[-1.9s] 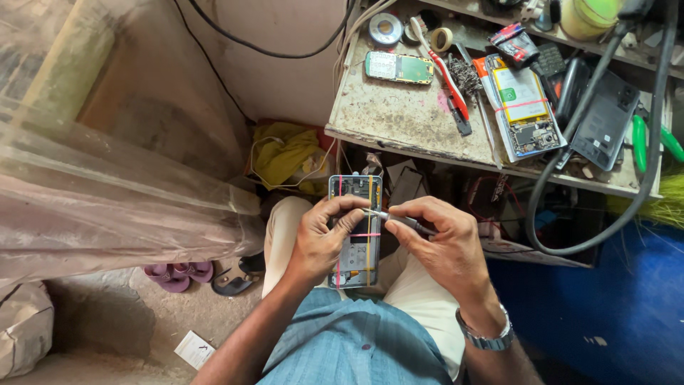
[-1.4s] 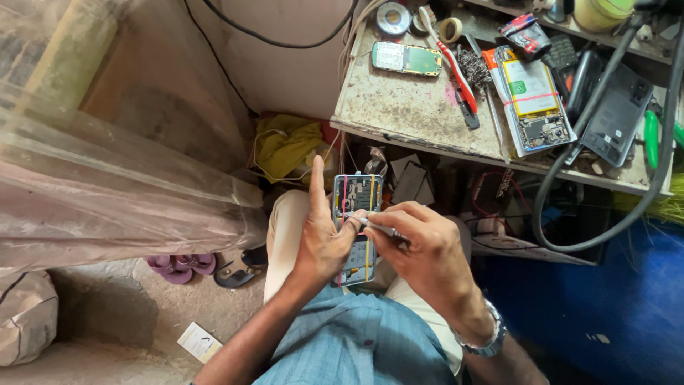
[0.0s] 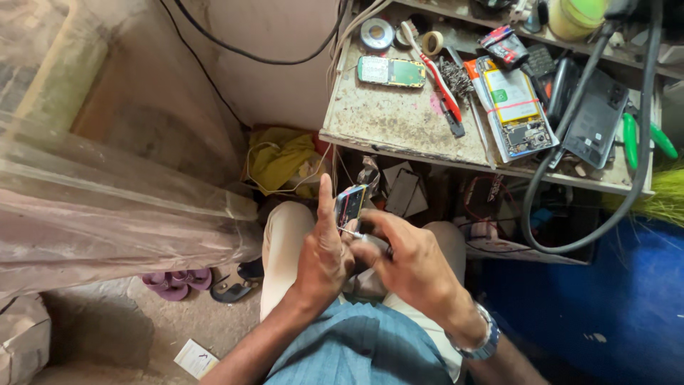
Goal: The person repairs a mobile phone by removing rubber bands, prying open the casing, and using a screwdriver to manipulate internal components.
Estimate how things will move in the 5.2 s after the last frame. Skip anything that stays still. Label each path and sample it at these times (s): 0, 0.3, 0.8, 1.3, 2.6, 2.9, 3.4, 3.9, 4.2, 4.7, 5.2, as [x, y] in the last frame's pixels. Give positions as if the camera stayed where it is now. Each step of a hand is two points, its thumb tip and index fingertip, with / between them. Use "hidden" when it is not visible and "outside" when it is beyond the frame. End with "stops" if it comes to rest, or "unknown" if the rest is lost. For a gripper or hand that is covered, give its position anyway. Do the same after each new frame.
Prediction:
opened smartphone with rubber bands: [347, 220] [352, 219] [349, 218] [351, 218] [341, 232] [341, 230] [349, 244] stops
small precision screwdriver: [369, 241] [369, 240] [369, 241] [367, 238] [436, 103] [434, 144] [389, 231] [392, 232] [398, 230] [397, 234] [411, 231]
left hand: [348, 241]/[318, 182] [345, 239]/[324, 181] [347, 240]/[322, 182] [350, 229]/[326, 179] [346, 214]/[348, 195] [348, 216]/[347, 192] [353, 228]/[358, 216] [351, 228]/[357, 208] [351, 225]/[359, 218] [352, 225]/[359, 223] [353, 229]/[357, 217]
right hand: [360, 240]/[364, 228] [361, 246]/[365, 231] [360, 243]/[364, 213] [362, 242]/[368, 210] [420, 98]/[429, 91] [427, 147]/[431, 138] [394, 226]/[390, 225] [398, 226]/[393, 225] [392, 238]/[397, 222] [387, 242]/[392, 224] [399, 235]/[404, 220]

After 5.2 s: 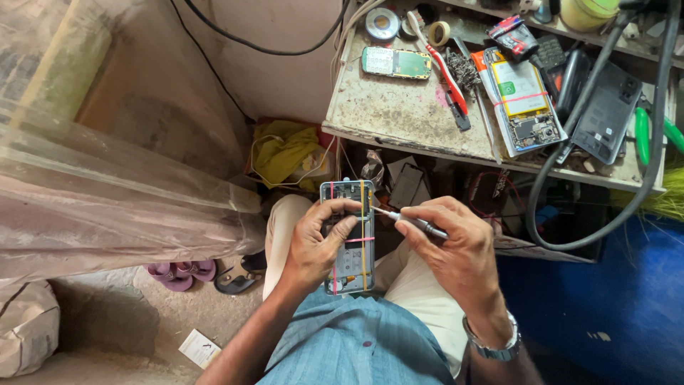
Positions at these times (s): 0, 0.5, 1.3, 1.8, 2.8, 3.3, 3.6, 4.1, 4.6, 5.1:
opened smartphone with rubber bands: [348, 237] [347, 236] [347, 219] [348, 216] [350, 210] [350, 209] [350, 208] [331, 244] [338, 233] [352, 240]
small precision screwdriver: [413, 222] [402, 229] [389, 226] [384, 218] [387, 218] [384, 219] [385, 218] [442, 108] [424, 152] [392, 225]
left hand: [353, 221]/[358, 208] [351, 222]/[357, 207] [343, 233]/[360, 204] [348, 223]/[362, 200] [351, 223]/[365, 200] [352, 225]/[366, 202] [350, 225]/[366, 201] [331, 221]/[333, 209] [334, 216]/[341, 209] [350, 216]/[360, 211]
right hand: [400, 226]/[406, 211] [391, 231]/[394, 217] [377, 231]/[386, 216] [377, 219]/[382, 211] [378, 220]/[384, 212] [379, 219]/[385, 216] [379, 219]/[386, 213] [425, 105]/[437, 95] [413, 155]/[423, 142] [382, 230]/[386, 215]

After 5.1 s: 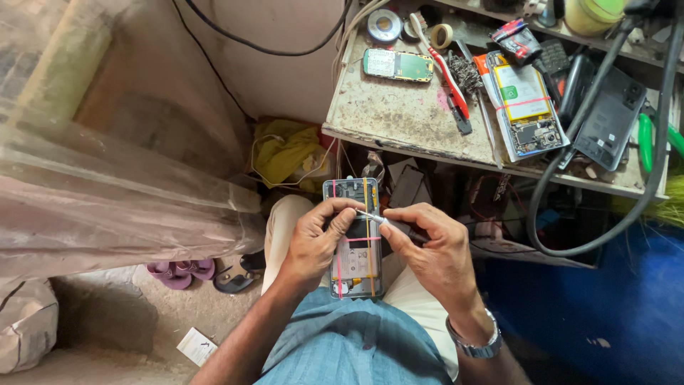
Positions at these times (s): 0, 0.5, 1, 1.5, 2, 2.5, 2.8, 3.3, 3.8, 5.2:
small precision screwdriver: [393, 225] [396, 228] [395, 229] [393, 234] [394, 235] [395, 237] [396, 238] [398, 240] [397, 242] [377, 239]
left hand: [351, 215]/[361, 210] [351, 218]/[361, 211] [349, 217]/[355, 215] [341, 215]/[348, 218] [353, 226]/[355, 221] [353, 228]/[353, 224] [354, 230]/[353, 225] [352, 230]/[353, 225] [354, 230]/[355, 225] [353, 234]/[358, 201]
right hand: [383, 230]/[387, 214] [385, 232]/[389, 217] [386, 234]/[390, 219] [382, 240]/[386, 225] [383, 241]/[386, 226] [385, 242]/[388, 227] [385, 243]/[388, 228] [385, 244]/[390, 227] [383, 248]/[385, 229] [363, 247]/[373, 224]

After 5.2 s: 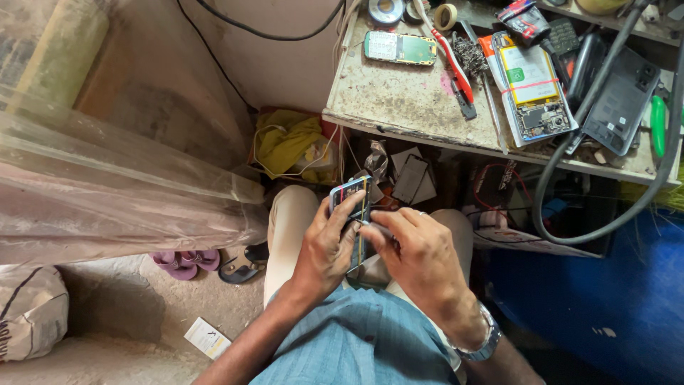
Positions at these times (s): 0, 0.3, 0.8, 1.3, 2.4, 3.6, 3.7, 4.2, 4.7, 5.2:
opened smartphone with rubber bands: [352, 226] [350, 220] [351, 218] [352, 217] [350, 219] [330, 230] [330, 224] [351, 231] [351, 237] [353, 242]
small precision screwdriver: [379, 230] [375, 235] [373, 231] [376, 233] [372, 231] [427, 95] [431, 105] [396, 216] [390, 225] [390, 229]
left hand: [355, 226]/[361, 192] [345, 232]/[358, 193] [348, 230]/[359, 194] [346, 235]/[359, 193] [349, 231]/[361, 195] [332, 215]/[331, 196] [334, 210]/[334, 191] [352, 215]/[359, 200] [353, 218]/[361, 203] [354, 222]/[360, 216]
right hand: [365, 238]/[375, 215] [364, 235]/[372, 220] [365, 232]/[371, 221] [364, 233]/[375, 212] [362, 231]/[374, 218] [409, 91]/[417, 84] [415, 106]/[422, 96] [385, 223]/[391, 209] [391, 229]/[388, 217] [392, 231]/[387, 222]

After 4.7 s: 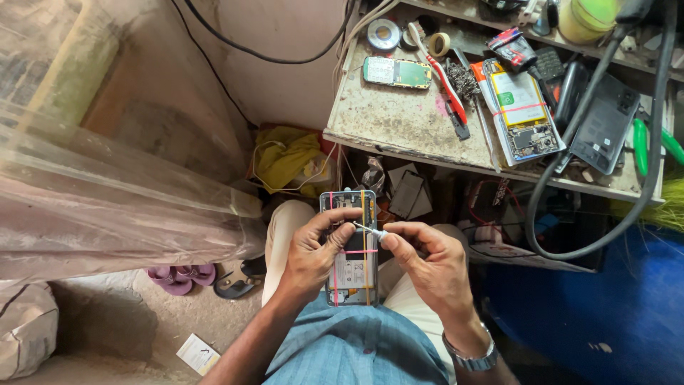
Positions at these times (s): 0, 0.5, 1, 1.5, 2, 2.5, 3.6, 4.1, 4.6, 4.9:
opened smartphone with rubber bands: [349, 248] [351, 253] [350, 253] [347, 253] [348, 248] [347, 233] [349, 230] [350, 227] stops
small precision screwdriver: [387, 236] [387, 240] [397, 245] [397, 246] [407, 236] [396, 231] [388, 232] [393, 232] [385, 231] [386, 231]
left hand: [351, 230]/[359, 215] [352, 233]/[358, 228] [352, 234]/[358, 228] [352, 236]/[357, 228] [357, 238]/[363, 227] [350, 243]/[362, 224] [343, 252]/[363, 228] [339, 250]/[363, 227] [337, 253]/[362, 227] [342, 244]/[357, 224]
right hand: [388, 240]/[385, 228] [389, 242]/[384, 233] [389, 246]/[391, 233] [387, 250]/[388, 234] [394, 236]/[399, 221] [382, 231]/[392, 220] [385, 225]/[387, 223] [381, 238]/[391, 214] [385, 225]/[387, 211] [375, 234]/[382, 220]

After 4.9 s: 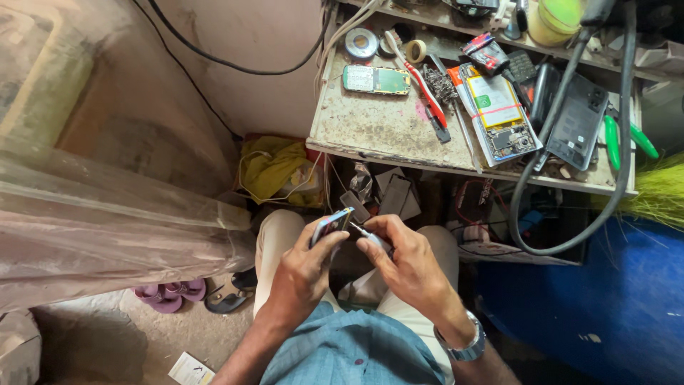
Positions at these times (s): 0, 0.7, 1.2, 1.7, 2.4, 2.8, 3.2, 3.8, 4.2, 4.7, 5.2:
opened smartphone with rubber bands: [332, 234] [328, 292] [330, 262] [342, 262] [340, 264] [344, 266] [344, 264] [342, 251] [341, 246] stops
small precision screwdriver: [373, 238] [380, 120] [385, 227] [386, 258] [387, 261] [362, 256] stops
left hand: [329, 253]/[344, 233] [331, 284]/[333, 264] [335, 258]/[339, 247] [344, 252]/[353, 242] [345, 260]/[350, 248] [347, 268]/[355, 260] [345, 270]/[355, 258] [336, 274]/[351, 253] [332, 277]/[350, 254] [332, 284]/[349, 256] [333, 283]/[350, 254]
right hand: [362, 243]/[369, 227] [363, 121]/[374, 112] [372, 232]/[379, 215] [373, 267]/[376, 247] [376, 267]/[381, 248] [351, 260]/[358, 244] [351, 261]/[358, 243] [348, 259]/[358, 246] [351, 264]/[361, 249] [352, 262]/[359, 236] [356, 255]/[363, 240]

